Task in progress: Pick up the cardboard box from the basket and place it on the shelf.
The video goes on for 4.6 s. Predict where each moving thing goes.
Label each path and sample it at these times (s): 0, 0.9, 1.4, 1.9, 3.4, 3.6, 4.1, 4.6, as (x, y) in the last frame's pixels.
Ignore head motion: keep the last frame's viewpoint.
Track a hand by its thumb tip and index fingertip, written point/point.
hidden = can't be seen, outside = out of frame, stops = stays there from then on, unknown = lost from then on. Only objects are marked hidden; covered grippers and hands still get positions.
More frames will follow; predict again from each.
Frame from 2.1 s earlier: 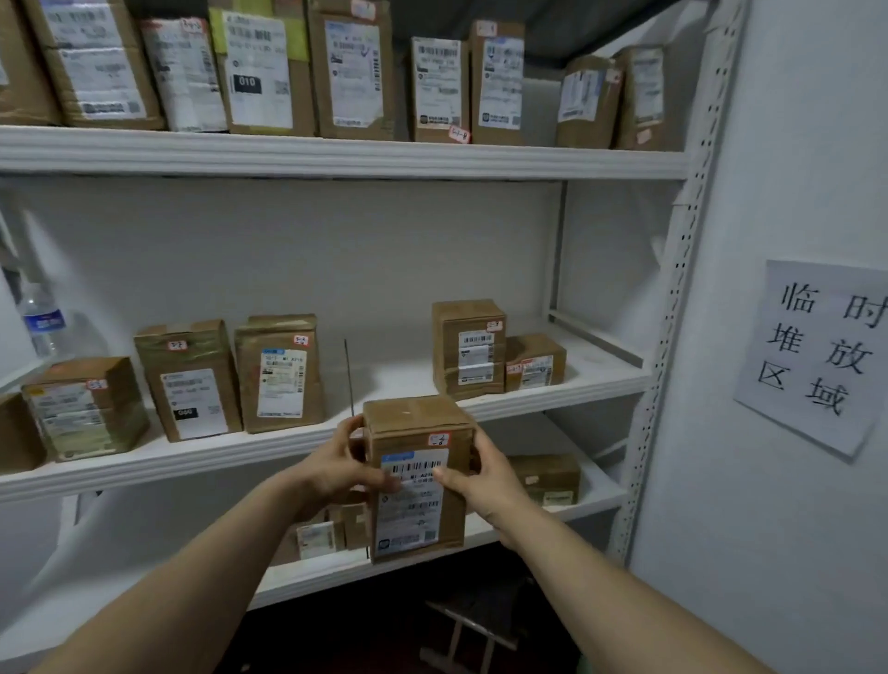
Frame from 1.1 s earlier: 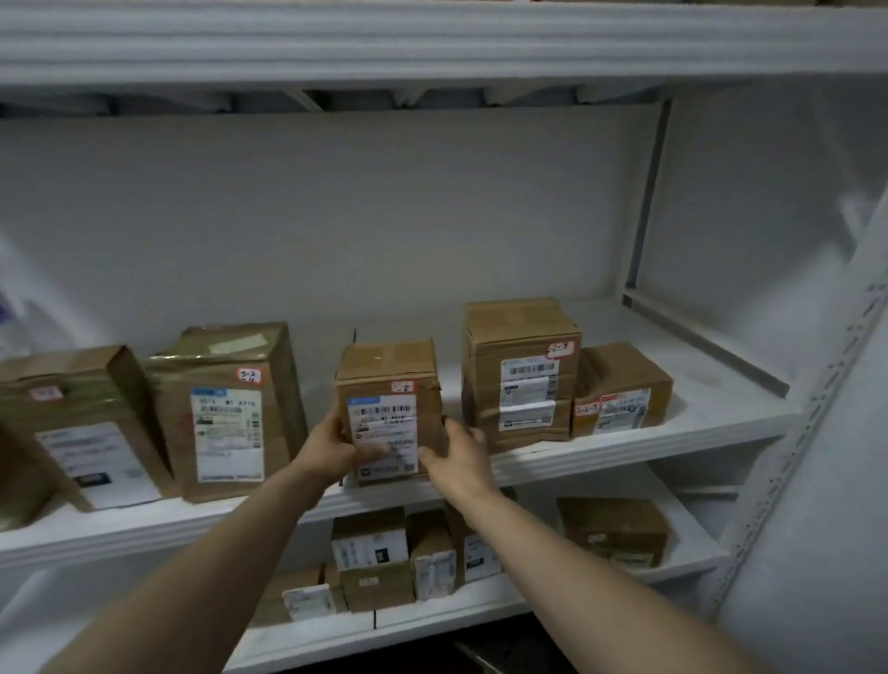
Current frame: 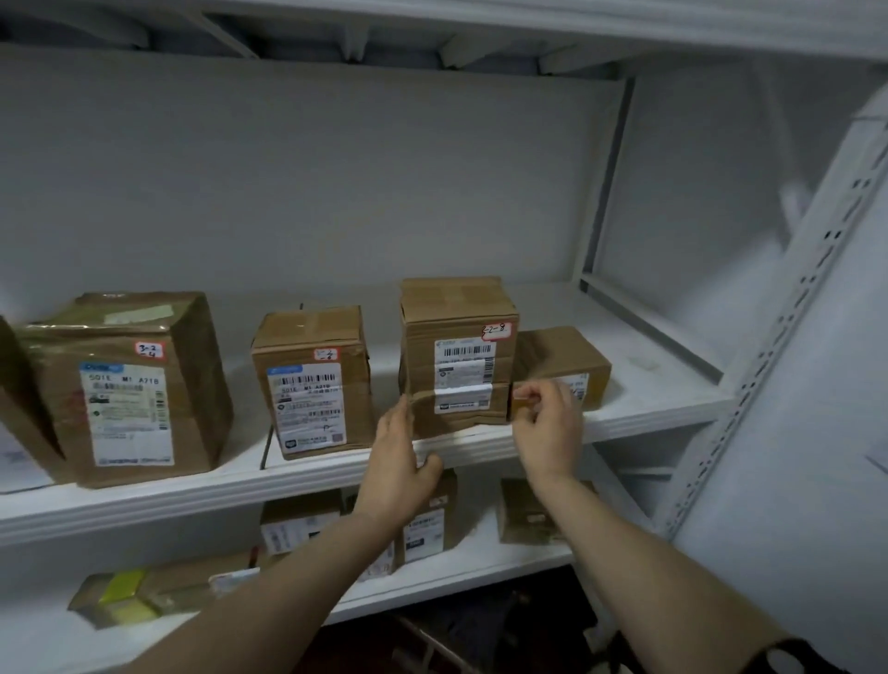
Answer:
tall cardboard box: (458, 354) (501, 343) (494, 349) stops
small low cardboard box: (566, 367) (594, 359) (592, 370) stops
left hand: (441, 448)/(420, 390) (504, 414)/(460, 382) (531, 504)/(515, 467) unknown
right hand: (522, 410)/(516, 390) (573, 387)/(565, 346) (649, 542)/(696, 485) unknown

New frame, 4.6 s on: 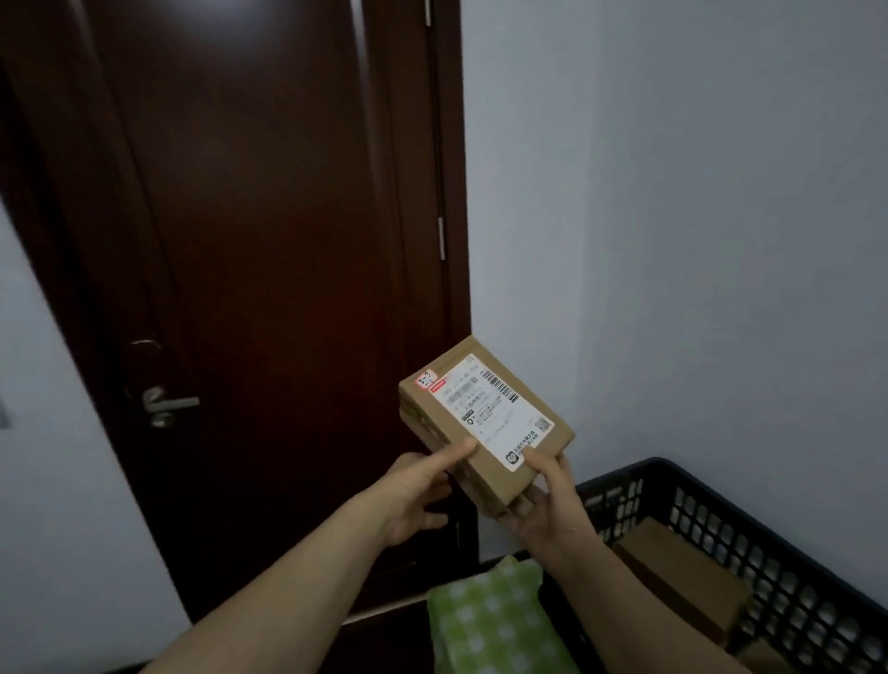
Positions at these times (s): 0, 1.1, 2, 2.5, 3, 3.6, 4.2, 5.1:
cardboard box with red-marked label: (486, 424) (303, 452) outside hidden hidden hidden hidden hidden
left hand: (484, 445)/(467, 455) (277, 504)/(282, 452) outside unknown
right hand: (515, 458)/(525, 431) (316, 486)/(344, 432) outside unknown

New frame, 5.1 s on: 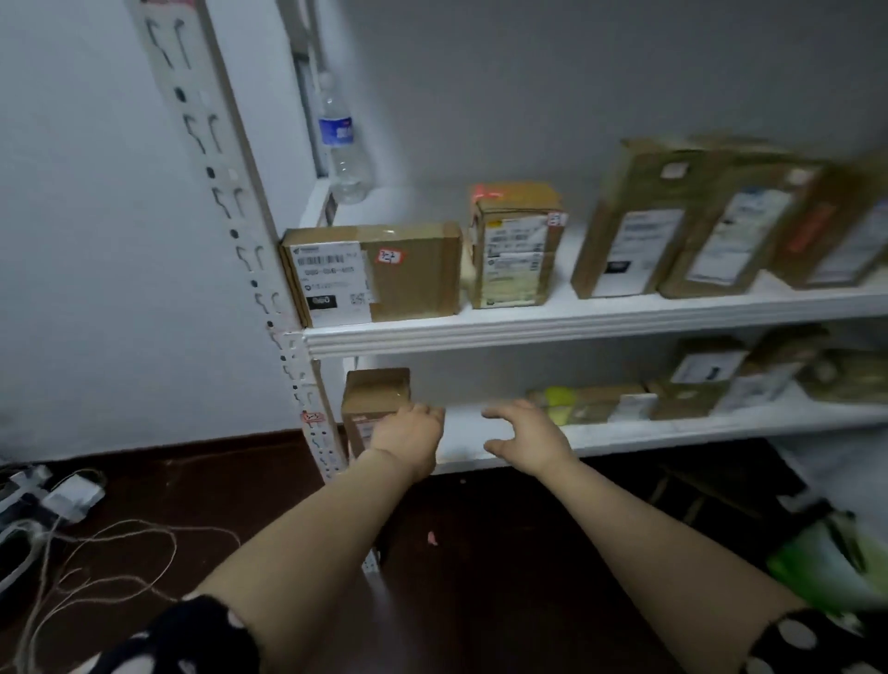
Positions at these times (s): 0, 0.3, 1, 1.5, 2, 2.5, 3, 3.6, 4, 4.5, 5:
left hand: (421, 441)/(437, 405) (587, 568)/(593, 541) unknown
right hand: (484, 445)/(483, 409) (676, 613)/(668, 582) unknown

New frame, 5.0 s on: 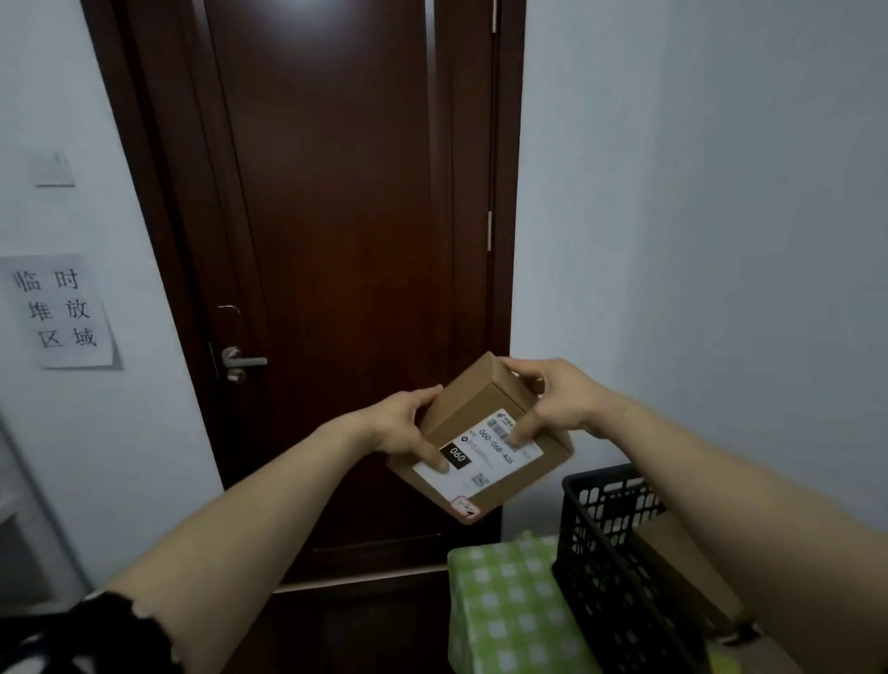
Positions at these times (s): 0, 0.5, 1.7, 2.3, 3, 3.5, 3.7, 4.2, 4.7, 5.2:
wide flat cardboard box with 060 label: (480, 439) (450, 371) (403, 389) (227, 574) outside outside outside outside outside outside
left hand: (450, 468)/(444, 388) (438, 411)/(430, 389) (389, 427)/(385, 409) (183, 646)/(159, 605) outside outside outside outside outside outside
right hand: (511, 445)/(490, 365) (511, 443)/(490, 411) (458, 435)/(438, 421) (228, 581)/(241, 528) outside outside outside outside outside outside

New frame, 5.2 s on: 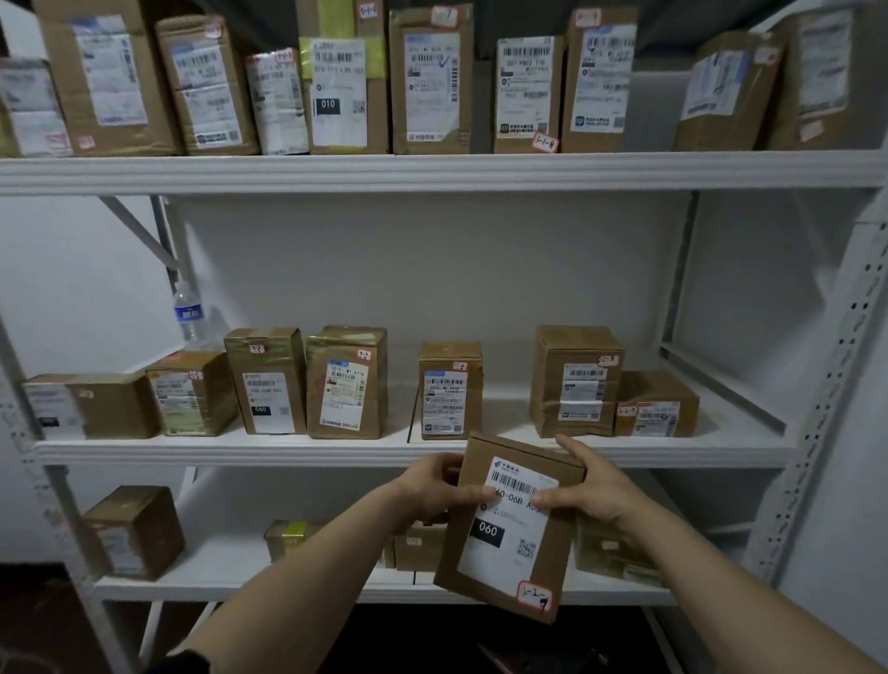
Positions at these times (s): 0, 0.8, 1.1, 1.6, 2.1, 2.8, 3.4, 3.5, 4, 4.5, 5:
small cardboard box with blue-marked label: (451, 391) (451, 391) (442, 396) (422, 390) (419, 387) (453, 386) (457, 384) (458, 384) (456, 388) (456, 388) hidden
wide flat cardboard box with 060 label: (508, 527) (515, 413) (498, 396) (485, 392) (501, 386) (521, 383) (525, 384) (525, 383) (522, 385) (522, 385) hidden
left hand: (498, 496)/(480, 470) (457, 385)/(466, 323) (452, 388)/(467, 332) (425, 383)/(441, 336) (419, 379)/(432, 339) (455, 377)/(469, 337) (458, 379)/(472, 334) (457, 380)/(471, 332) (489, 348)/(505, 327) (589, 528)/(611, 503) unknown
right hand: (530, 502)/(552, 434) (536, 404)/(520, 365) (521, 387)/(501, 350) (507, 383)/(488, 346) (515, 378)/(500, 344) (534, 374)/(521, 350) (537, 378)/(525, 339) (537, 378)/(525, 340) (532, 369)/(518, 351) (628, 557)/(652, 517) unknown

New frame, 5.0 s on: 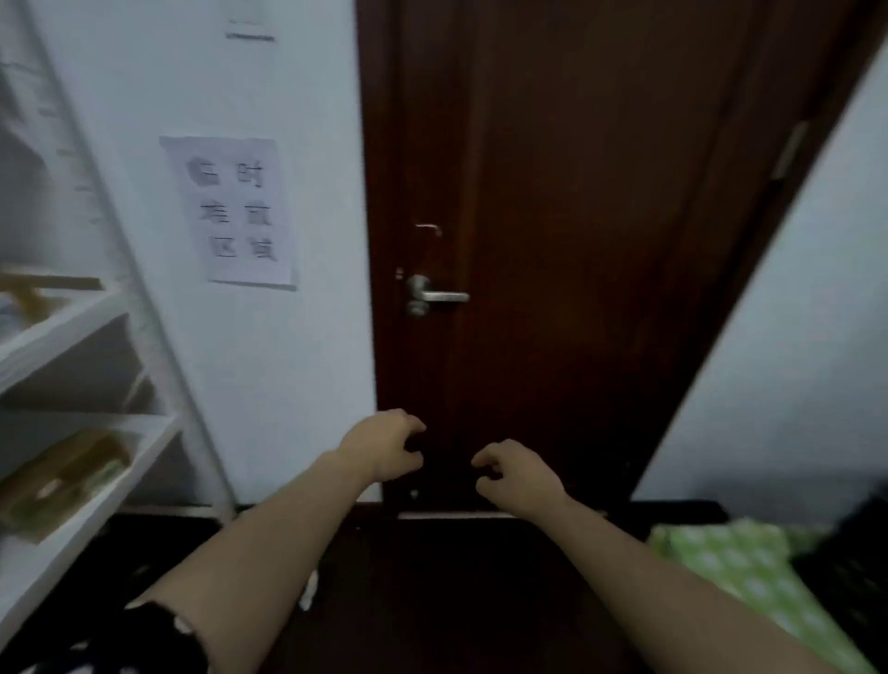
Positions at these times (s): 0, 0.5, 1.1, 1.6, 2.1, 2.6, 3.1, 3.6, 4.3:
long flat cardboard box with 060 label: hidden outside outside outside outside outside outside outside (828, 548)
left hand: (425, 451)/(427, 416) outside outside outside outside outside outside outside outside/(881, 567)
right hand: (476, 477)/(469, 455) outside outside outside outside outside outside outside outside/(846, 489)

